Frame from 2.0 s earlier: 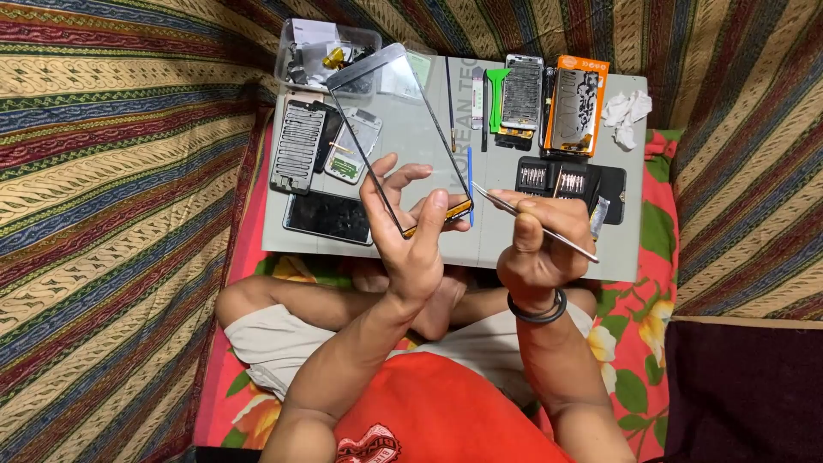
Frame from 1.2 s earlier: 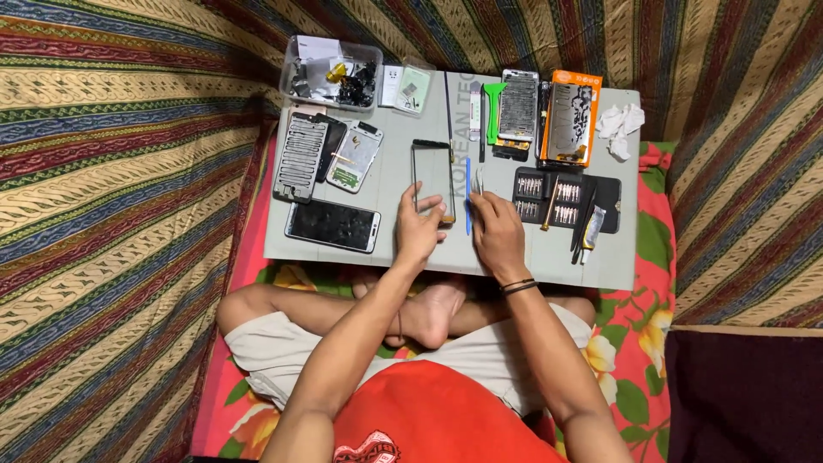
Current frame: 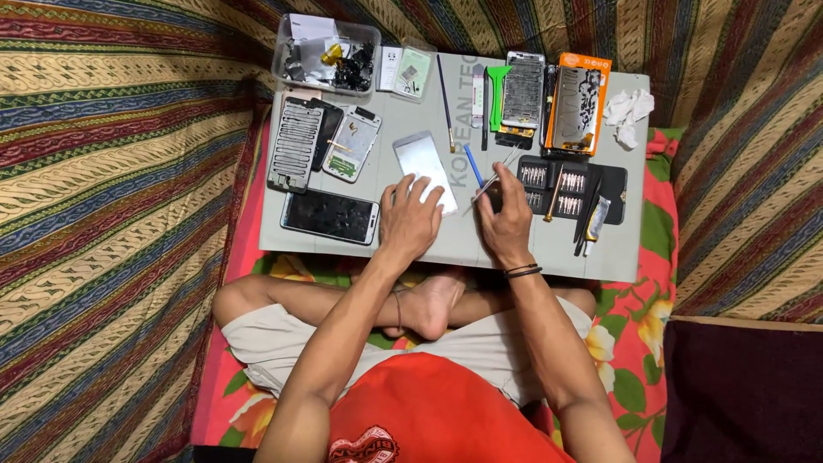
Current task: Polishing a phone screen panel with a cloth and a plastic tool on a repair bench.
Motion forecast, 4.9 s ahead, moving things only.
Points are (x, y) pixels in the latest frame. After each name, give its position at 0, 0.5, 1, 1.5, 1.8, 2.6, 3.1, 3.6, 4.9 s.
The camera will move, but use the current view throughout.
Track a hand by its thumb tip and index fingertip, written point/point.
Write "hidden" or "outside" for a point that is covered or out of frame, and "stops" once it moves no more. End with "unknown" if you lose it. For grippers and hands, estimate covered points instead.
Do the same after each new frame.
metal tweezers: (490, 181) (480, 207) (496, 195) (499, 189) (496, 192) (487, 195) (481, 208) stops
right hand: (480, 191)/(497, 164) (462, 195)/(465, 191) (483, 177)/(481, 176) (478, 181)/(483, 178) (477, 184)/(480, 178) (469, 188)/(472, 184) (465, 200)/(468, 201) stops

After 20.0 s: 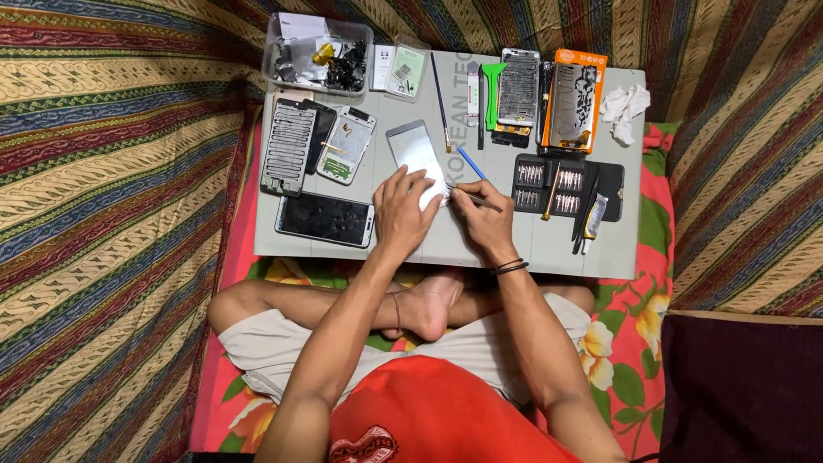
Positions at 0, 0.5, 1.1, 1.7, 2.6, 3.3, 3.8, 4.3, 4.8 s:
metal tweezers: (475, 198) (491, 196) (481, 192) (474, 197) (481, 197) (494, 197) (494, 198) (484, 198) (477, 204)
left hand: (440, 197)/(434, 183) (432, 181)/(429, 185) (398, 119)/(385, 130) (431, 177)/(430, 161) (432, 180)/(439, 168) (455, 168)/(447, 168) (455, 170)/(444, 168) (341, 48)/(343, 60) (414, 147)/(409, 136)
right hand: (455, 192)/(458, 188) (463, 191)/(465, 193) (465, 186)/(471, 184) (460, 190)/(464, 192) (469, 188)/(471, 192) (479, 184)/(482, 188) (480, 183)/(483, 188) (471, 188)/(475, 195) (463, 198)/(467, 199)

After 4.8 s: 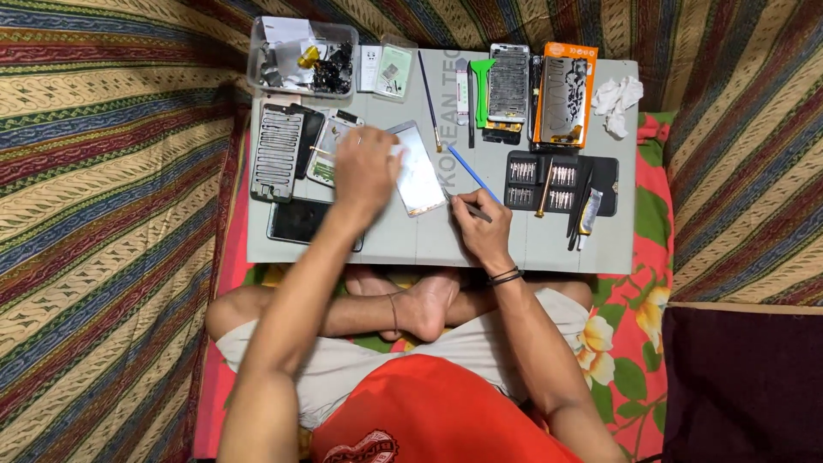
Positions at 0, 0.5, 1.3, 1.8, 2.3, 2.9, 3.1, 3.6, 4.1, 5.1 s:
metal tweezers: (468, 206) (465, 208) (473, 211) (485, 205) (481, 199) (465, 197) stops
left hand: (402, 151)/(397, 140) (425, 184)/(418, 170) (440, 193)/(441, 189) (346, 84)/(350, 96) (329, 77)/(327, 61) (425, 180)/(422, 162) stops

